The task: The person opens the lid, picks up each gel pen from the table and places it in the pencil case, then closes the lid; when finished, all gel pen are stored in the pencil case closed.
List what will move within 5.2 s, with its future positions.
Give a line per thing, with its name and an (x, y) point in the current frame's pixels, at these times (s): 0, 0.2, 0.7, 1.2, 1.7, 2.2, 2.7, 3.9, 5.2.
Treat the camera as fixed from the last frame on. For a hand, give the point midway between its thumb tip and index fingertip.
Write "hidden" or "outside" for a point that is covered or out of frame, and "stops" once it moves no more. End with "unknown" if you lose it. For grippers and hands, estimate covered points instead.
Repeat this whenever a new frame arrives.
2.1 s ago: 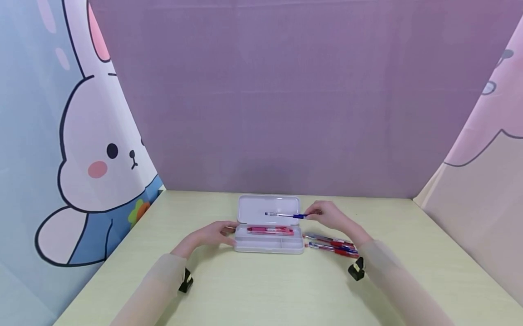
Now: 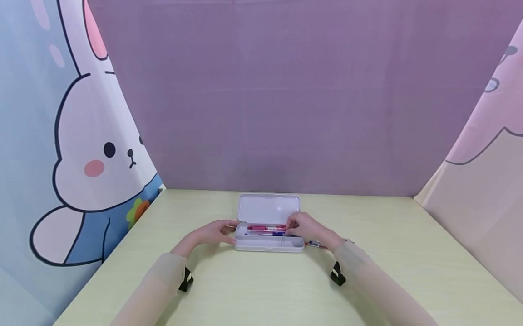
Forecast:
clear white gel pen: (324, 240) (324, 240) (324, 240) (324, 240) (324, 240) (324, 240) (326, 241) (326, 241) (300, 224)
right hand: (285, 232) (285, 229) (296, 218) (312, 218) (329, 227) (336, 238) (339, 244) (342, 244) (314, 224)

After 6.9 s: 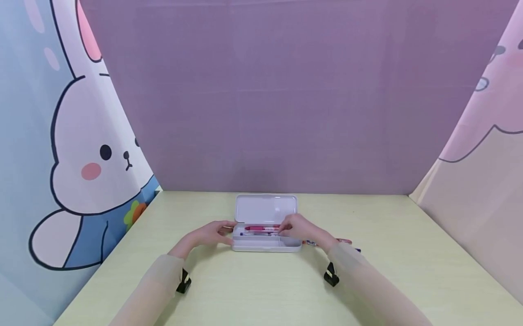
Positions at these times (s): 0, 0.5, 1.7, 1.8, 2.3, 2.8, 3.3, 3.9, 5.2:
red gel pen: (326, 241) (326, 241) (326, 241) (326, 241) (326, 241) (326, 241) (326, 241) (326, 242) (328, 230)
right hand: (277, 235) (279, 235) (296, 222) (299, 221) (319, 221) (334, 227) (337, 237) (339, 244) (344, 234)

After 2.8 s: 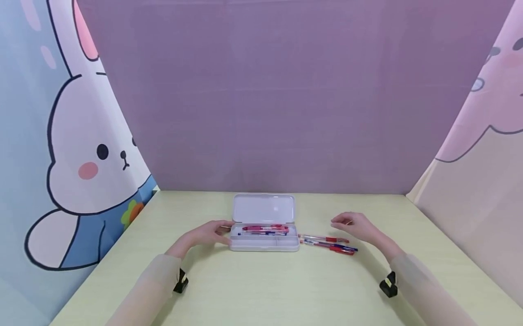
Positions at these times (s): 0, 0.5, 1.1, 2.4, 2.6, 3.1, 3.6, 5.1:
red gel pen: (324, 239) (324, 239) (324, 239) (326, 227) (322, 223) (301, 216) (278, 217) (263, 230)
right hand: (331, 224) (334, 234) (336, 241) (341, 230) (338, 226) (317, 217) (294, 217) (276, 228)

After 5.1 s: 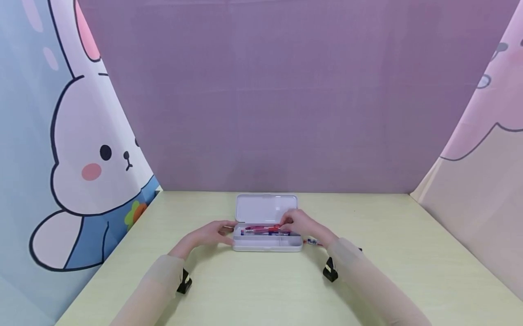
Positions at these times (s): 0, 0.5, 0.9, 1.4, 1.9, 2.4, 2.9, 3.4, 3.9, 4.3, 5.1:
blue gel pen: (313, 241) (313, 241) (313, 241) (313, 241) (313, 241) (313, 241) (313, 241) (313, 241) (334, 246) (335, 241) (333, 240)
right hand: (279, 228) (279, 227) (280, 226) (283, 217) (302, 212) (321, 219) (340, 226) (345, 241) (347, 248) stops

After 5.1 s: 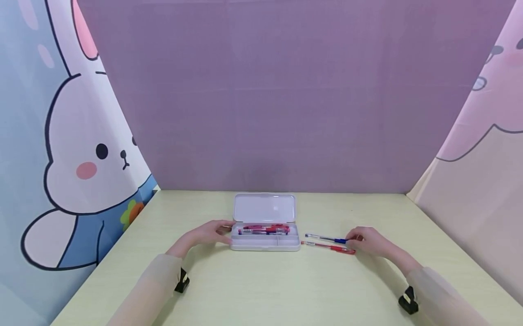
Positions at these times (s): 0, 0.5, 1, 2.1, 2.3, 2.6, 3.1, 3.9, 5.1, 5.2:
blue gel pen: (331, 239) (328, 231) (307, 222) (265, 230) (262, 232) stops
right hand: (345, 244) (343, 232) (323, 223) (279, 227) (275, 228) (272, 231) (273, 231) (277, 228) (319, 226) (323, 228)

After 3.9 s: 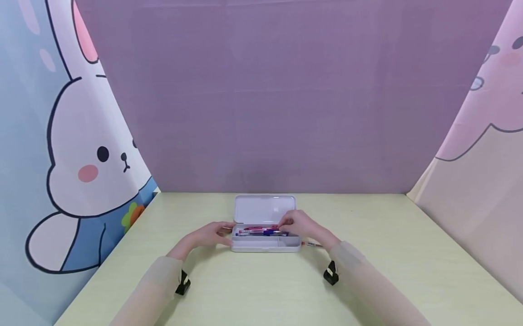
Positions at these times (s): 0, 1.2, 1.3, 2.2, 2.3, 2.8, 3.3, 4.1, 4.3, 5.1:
red gel pen: (314, 244) (314, 244) (314, 244) (314, 244) (314, 244) (325, 244) (324, 244) (305, 231) (297, 229) (273, 228)
right hand: (278, 229) (320, 226) (323, 229) (343, 246) (344, 248) (344, 252) (345, 250) (326, 235) (318, 232) (291, 228)

